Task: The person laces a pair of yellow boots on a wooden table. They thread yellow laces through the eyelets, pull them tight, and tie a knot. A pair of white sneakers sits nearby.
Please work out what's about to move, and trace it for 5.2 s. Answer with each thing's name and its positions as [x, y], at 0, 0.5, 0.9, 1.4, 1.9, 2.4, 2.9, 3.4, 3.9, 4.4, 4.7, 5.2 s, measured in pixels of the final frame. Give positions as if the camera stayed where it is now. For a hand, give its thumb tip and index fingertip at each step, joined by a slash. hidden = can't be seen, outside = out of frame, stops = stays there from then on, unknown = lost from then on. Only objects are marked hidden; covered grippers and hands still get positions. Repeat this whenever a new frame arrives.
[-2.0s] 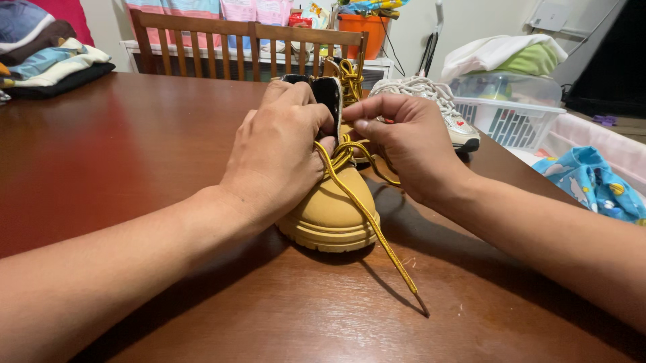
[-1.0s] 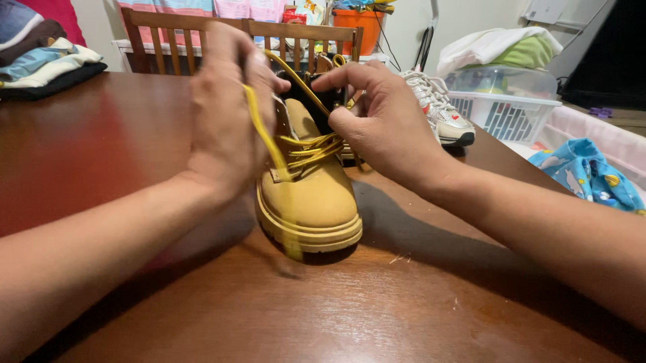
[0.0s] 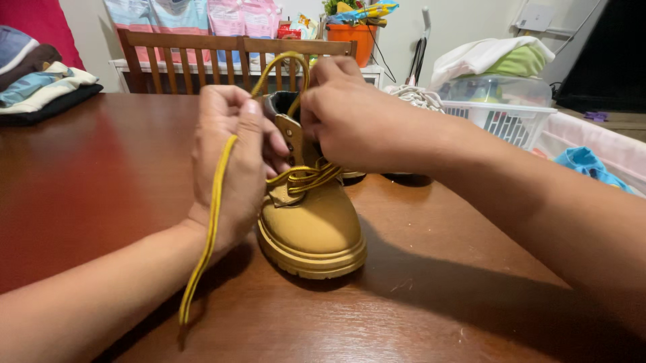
yellow boot: [308, 190] [309, 190] [309, 190] [319, 190] [323, 217] [325, 206] [309, 185] [309, 185] [311, 183] [316, 178] [315, 178] [317, 189]
yellow shoelace: [306, 175] [306, 176] [306, 176] [316, 177] [261, 191] [313, 176] [318, 166] [320, 169] [311, 180] [317, 180] [312, 181] [312, 188]
left hand: [251, 98]/[254, 107] [241, 97]/[252, 108] [248, 105]/[257, 110] [289, 118]/[294, 128] [303, 150]/[285, 125] [300, 128]/[310, 105] [233, 111]/[239, 114] [227, 111]/[227, 119] [246, 98]/[252, 102] [276, 145]/[269, 152] [279, 159]/[281, 157] [283, 161]/[283, 159]
right hand: [325, 133]/[321, 138] [305, 62]/[297, 53] [325, 54]/[326, 25] [325, 62]/[330, 40] [285, 172]/[275, 163] [312, 117]/[316, 109] [328, 137]/[330, 135] [321, 142]/[321, 140] [322, 139]/[311, 135] [319, 153]/[302, 151] [311, 153]/[299, 151] [305, 161]/[295, 157]

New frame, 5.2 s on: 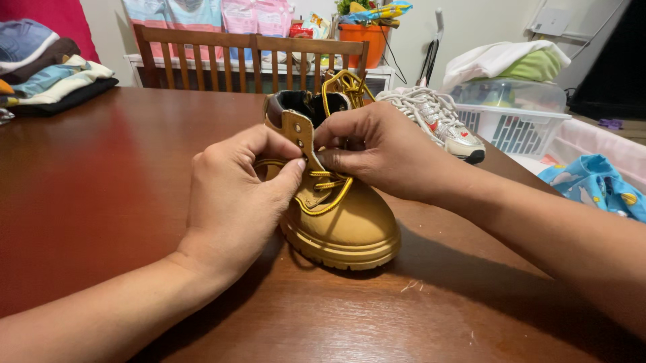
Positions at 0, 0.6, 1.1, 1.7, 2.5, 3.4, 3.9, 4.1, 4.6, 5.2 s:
yellow shoelace: [327, 188] [333, 179] [335, 167] [337, 167] [335, 166] [337, 169] [336, 165] [332, 165] stops
left hand: [299, 160]/[300, 158] [316, 169]/[307, 143] [307, 174]/[305, 146] [314, 161]/[292, 138] [296, 166]/[296, 135] [337, 100]/[340, 96] [263, 113]/[274, 109] [243, 130]/[253, 131] [236, 147]/[247, 142] [255, 148]/[255, 132]
right hand: [321, 161]/[311, 157] [344, 94]/[334, 105] [412, 28]/[397, 34] [368, 97]/[374, 98] [372, 78]/[364, 77] [362, 104]/[351, 99] [378, 100]/[370, 103] [379, 100]/[383, 108] [429, 83]/[427, 86] [388, 96]/[388, 87]

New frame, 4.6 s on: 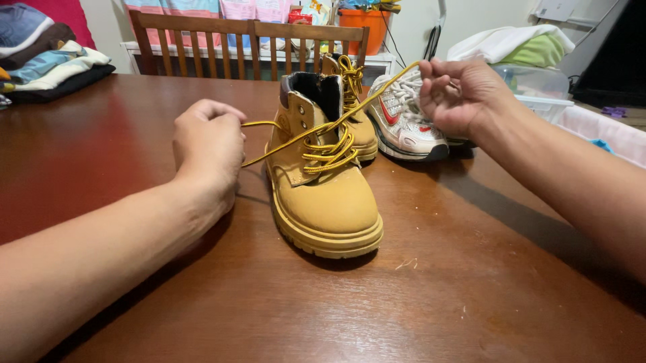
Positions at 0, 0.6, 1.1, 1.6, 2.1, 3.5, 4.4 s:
yellow boot: [319, 169] [319, 169] [335, 178] [328, 173] [293, 133] [305, 164] [305, 164]
yellow shoelace: [325, 146] [328, 149] [339, 150] [334, 142] [359, 146] [350, 152] [350, 152]
left hand: [231, 126]/[243, 121] [251, 127]/[250, 110] [346, 166]/[325, 105] [334, 148]/[323, 112] [372, 157]/[379, 115] [301, 14]/[349, 45] [297, 68]/[351, 85]
right hand: [431, 60]/[429, 63] [388, 71]/[388, 62] [363, 104]/[346, 109] [361, 111]/[352, 115] [370, 117]/[345, 110] [482, 68]/[403, 87] [480, 74]/[397, 96]

